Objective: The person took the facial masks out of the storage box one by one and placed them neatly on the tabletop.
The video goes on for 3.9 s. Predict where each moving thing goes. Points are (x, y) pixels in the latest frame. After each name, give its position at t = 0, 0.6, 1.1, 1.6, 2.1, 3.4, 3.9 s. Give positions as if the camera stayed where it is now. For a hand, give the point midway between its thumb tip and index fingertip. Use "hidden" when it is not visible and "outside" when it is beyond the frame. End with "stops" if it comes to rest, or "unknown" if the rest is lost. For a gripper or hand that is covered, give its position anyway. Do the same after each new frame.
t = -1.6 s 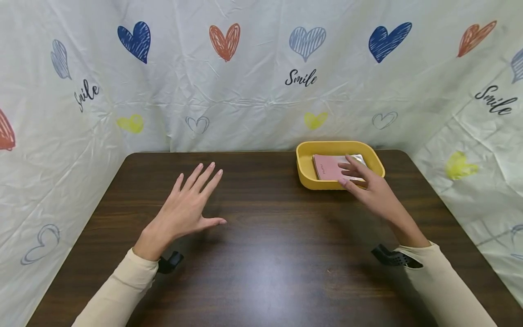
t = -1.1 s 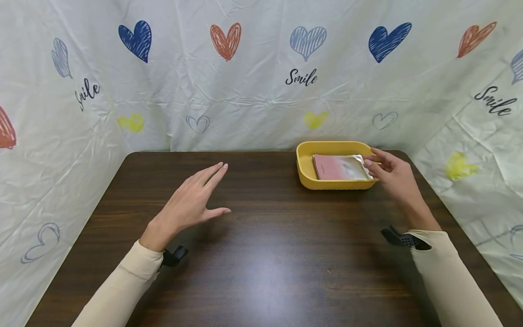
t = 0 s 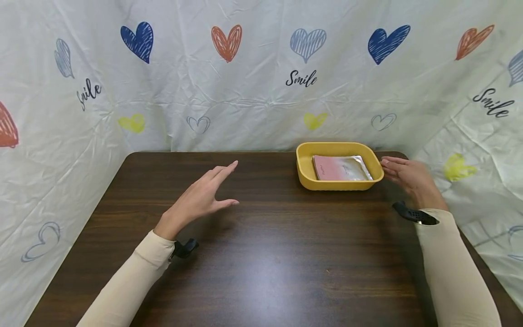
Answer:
left hand: (243, 184) (252, 179) (264, 171) (280, 167) (288, 165) (311, 159) (322, 155)

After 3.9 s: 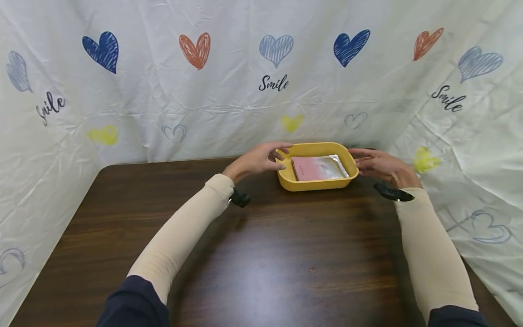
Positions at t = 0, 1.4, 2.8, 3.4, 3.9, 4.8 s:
left hand: (297, 156) (308, 155) (314, 155) stops

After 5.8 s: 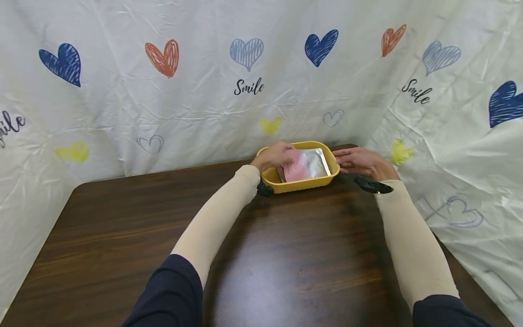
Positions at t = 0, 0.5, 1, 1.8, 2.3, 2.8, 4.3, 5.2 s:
pink and silver facial mask packet: (304, 164) (305, 164) (304, 164) (295, 159) (287, 152) (272, 149) (207, 164) (175, 178)
left hand: (302, 159) (302, 157) (301, 156) (294, 150) (284, 145) (266, 141) (199, 157) (168, 171)

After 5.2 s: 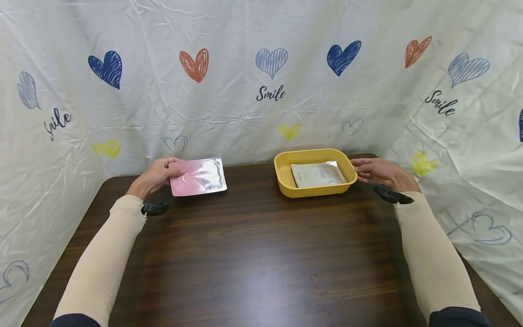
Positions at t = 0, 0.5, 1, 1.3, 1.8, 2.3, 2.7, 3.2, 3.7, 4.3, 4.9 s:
left hand: (191, 170) (183, 175) (184, 178) (182, 175) (177, 175) (172, 175) (173, 173) (184, 167) (195, 163) (213, 158) (237, 153)

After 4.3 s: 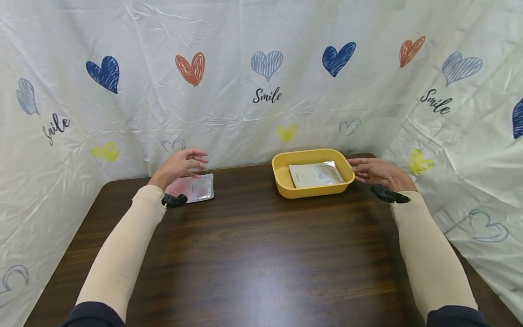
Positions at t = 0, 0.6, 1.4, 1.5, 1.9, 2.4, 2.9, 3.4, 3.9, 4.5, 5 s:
left hand: (211, 160) (234, 155) (263, 152) (267, 152) (279, 152) (293, 153) (306, 157) (311, 161) stops

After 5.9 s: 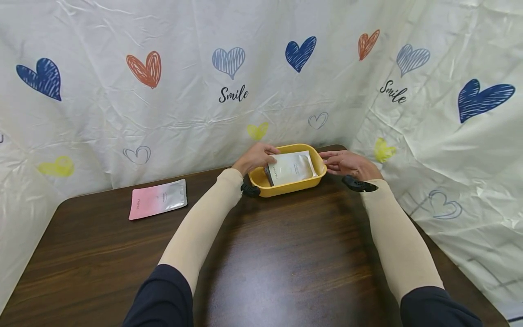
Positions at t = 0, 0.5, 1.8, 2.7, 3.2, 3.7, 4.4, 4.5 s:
pale cream and silver facial mask packet: (291, 168) (291, 167) (290, 167) (281, 161) (266, 156) (242, 157) (220, 163) (217, 164)
left hand: (286, 158) (287, 159) (286, 157) (276, 151) (260, 146) (236, 147) (211, 154) (208, 154)

